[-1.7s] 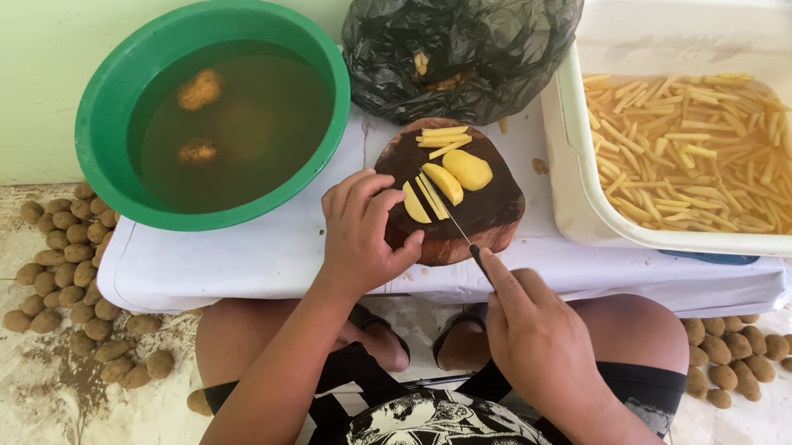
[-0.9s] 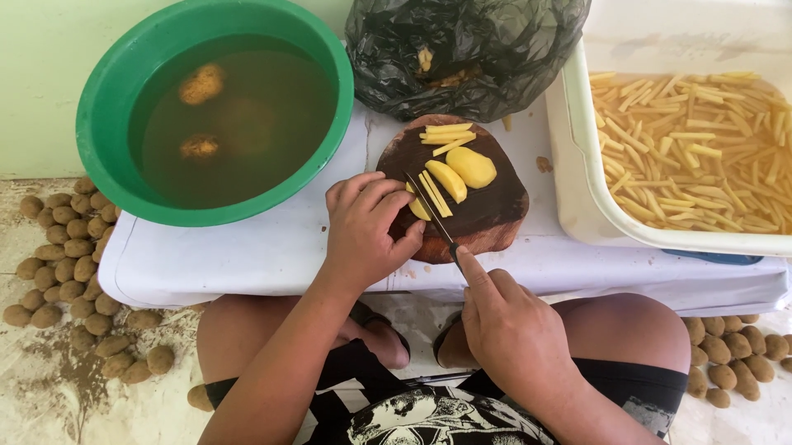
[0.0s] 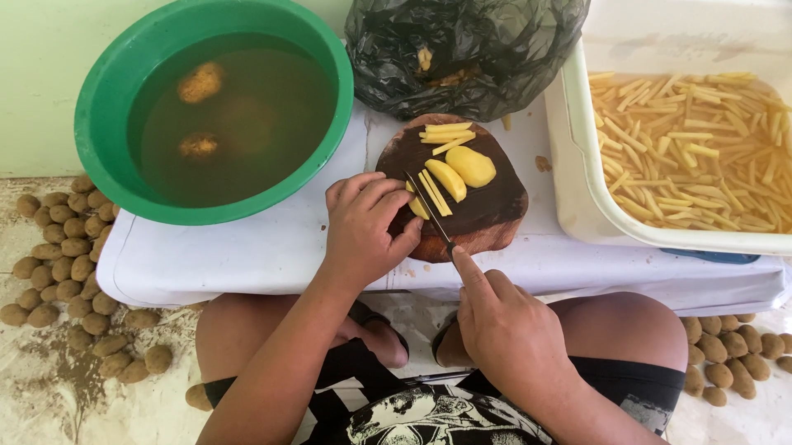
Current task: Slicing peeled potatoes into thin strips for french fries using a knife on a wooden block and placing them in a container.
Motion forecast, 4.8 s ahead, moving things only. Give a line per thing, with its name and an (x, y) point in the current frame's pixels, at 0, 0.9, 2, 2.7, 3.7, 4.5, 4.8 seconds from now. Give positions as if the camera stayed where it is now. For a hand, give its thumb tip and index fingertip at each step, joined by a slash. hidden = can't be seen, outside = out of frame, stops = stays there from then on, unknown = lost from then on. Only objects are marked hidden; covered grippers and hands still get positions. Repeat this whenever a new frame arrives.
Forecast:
black-handled knife: (448, 244) (451, 242) (467, 244) (464, 240) (459, 239) (453, 242) (453, 243)
right hand: (473, 292)/(465, 249) (474, 297)/(467, 247) (493, 297)/(497, 249) (485, 292)/(489, 247) (481, 293)/(483, 248) (474, 292)/(471, 251) (473, 296)/(470, 251)

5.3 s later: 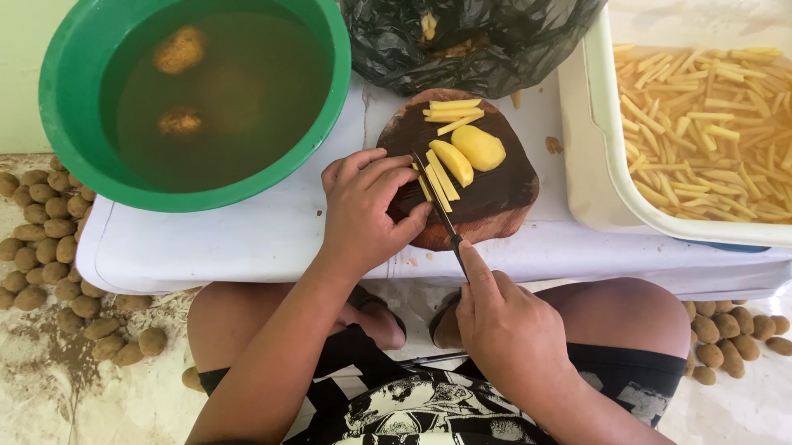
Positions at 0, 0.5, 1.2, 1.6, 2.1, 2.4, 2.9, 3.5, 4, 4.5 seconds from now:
black-handled knife: (453, 232) (455, 233) (456, 232) (470, 246) (489, 242) (496, 240) (485, 240) (547, 251) (538, 250) (540, 250)
bunch of potato strips: (437, 179) (437, 179) (437, 179) (437, 179) (437, 179) (437, 179) (437, 182) (435, 199) (438, 192) (429, 176)
left hand: (424, 207)/(416, 174) (424, 207)/(416, 176) (423, 208)/(415, 175) (424, 208)/(414, 179) (429, 218)/(436, 187) (429, 219)/(429, 180) (423, 204)/(440, 197) (419, 184)/(428, 186) (418, 188)/(430, 175) (403, 185)/(411, 170)
right hand: (476, 288)/(472, 243) (479, 287)/(475, 243) (479, 286)/(474, 238) (493, 303)/(490, 254) (515, 306)/(523, 257) (521, 298)/(525, 253) (533, 296)/(510, 254) (573, 303)/(578, 270) (564, 299)/(566, 266) (563, 298)/(567, 266)

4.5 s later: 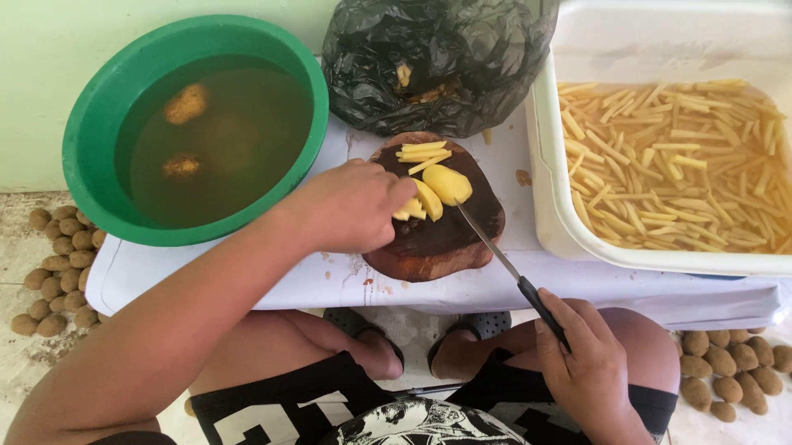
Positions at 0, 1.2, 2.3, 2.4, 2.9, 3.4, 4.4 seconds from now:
black-handled knife: (519, 277) (534, 263) (536, 264) (535, 263) (535, 262) (457, 258) (423, 263)
bunch of potato strips: (408, 208) (427, 157) stops
peeled potato slice: (428, 200) (428, 200) (433, 205) (433, 206) (406, 213) (395, 218) (396, 222)
left hand: (382, 217)/(391, 202) (414, 167)/(428, 151) (410, 213)/(436, 201) (423, 204)/(430, 204) (391, 209)/(401, 204) (392, 244)/(393, 227) (393, 242)/(392, 231)
right hand: (542, 326)/(545, 293) (548, 302)/(557, 277) (547, 304)/(558, 277) (547, 304)/(559, 277) (548, 305)/(559, 277) (484, 314)/(479, 268) (447, 320)/(438, 267)

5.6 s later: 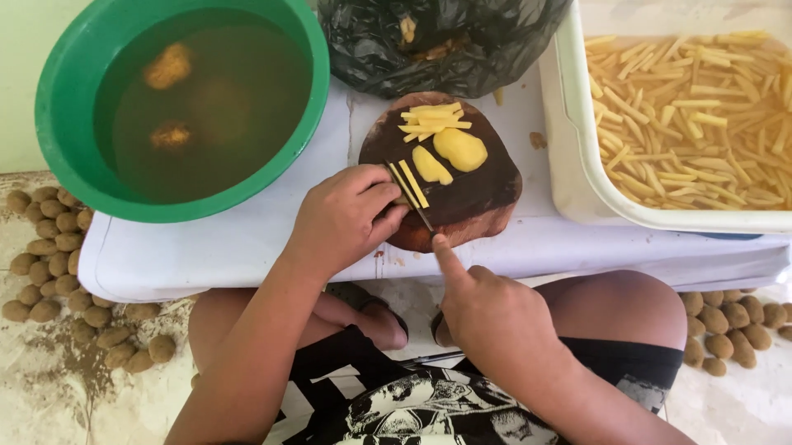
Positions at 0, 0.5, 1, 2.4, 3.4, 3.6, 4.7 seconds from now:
black-handled knife: (433, 232) (435, 233) (434, 235) (437, 238) (477, 220) (480, 221) (431, 252)
left hand: (397, 205)/(395, 193) (395, 203)/(393, 194) (390, 201)/(392, 194) (391, 203)/(389, 189) (408, 199)/(417, 179) (403, 198)/(406, 186) (327, 186)/(345, 167)
right hand: (456, 301)/(449, 238) (460, 285)/(454, 236) (458, 290)/(450, 241) (465, 290)/(460, 239) (499, 283)/(504, 226) (502, 283)/(510, 227) (471, 301)/(457, 251)

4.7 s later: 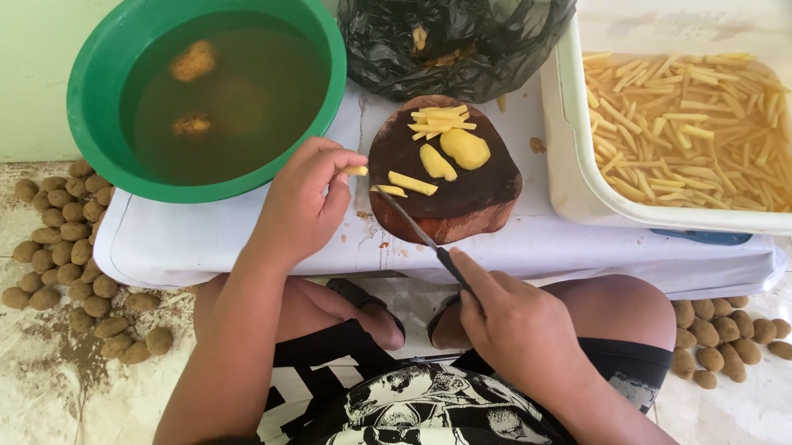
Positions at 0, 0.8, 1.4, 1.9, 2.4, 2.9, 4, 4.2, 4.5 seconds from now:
black-handled knife: (437, 248) (448, 223) (439, 217) (439, 216) (439, 217) (462, 234) (529, 221) stops
peeled potato slice: (410, 184) (414, 175) (416, 173) (416, 173) (416, 173) (416, 173) (429, 188) stops
left hand: (341, 181)/(360, 163) (406, 207)/(395, 183) (410, 206)/(392, 177) (409, 207)/(391, 179) (408, 205)/(391, 177) (411, 202)/(391, 169) (421, 186)/(439, 179) (427, 179)/(445, 178) (431, 177)/(428, 183)
right hand: (473, 295)/(461, 248) (474, 272)/(473, 230) (470, 258)/(459, 217) (472, 256)/(457, 215) (469, 261)/(457, 215) (504, 287)/(476, 244) (563, 270)/(550, 233) stops

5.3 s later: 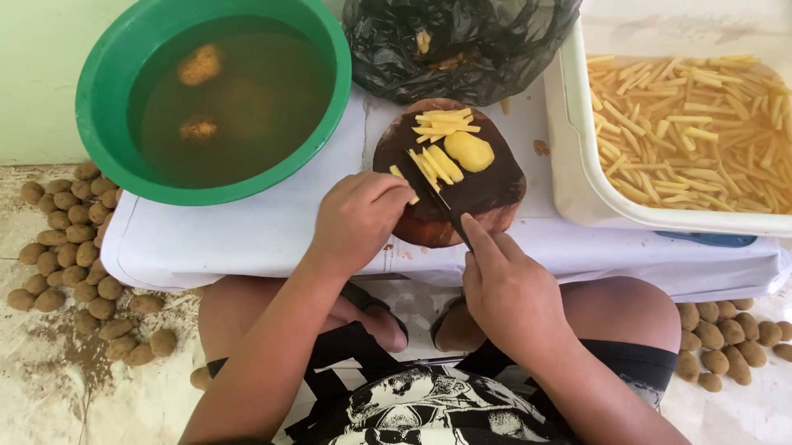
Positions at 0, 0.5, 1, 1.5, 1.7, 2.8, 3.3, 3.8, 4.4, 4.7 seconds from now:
black-handled knife: (452, 216) (442, 220) (437, 221) (450, 231) (478, 235) (522, 226) (452, 226) (450, 225) (458, 222) (492, 227)
left hand: (407, 190)/(410, 194) (422, 203)/(404, 175) (412, 206)/(401, 182) (414, 203)/(404, 179) (423, 207)/(409, 181) (407, 164)/(406, 169) (396, 197)/(400, 188) (420, 215)/(399, 182) (407, 198)/(420, 164) (408, 193)/(433, 168)
right hand: (477, 259)/(463, 217) (465, 262)/(451, 221) (460, 270)/(452, 225) (473, 283)/(474, 233) (505, 289)/(503, 243) (550, 278)/(549, 238) (485, 277)/(476, 235) (479, 275)/(474, 234) (498, 277)/(473, 237) (524, 270)/(513, 240)

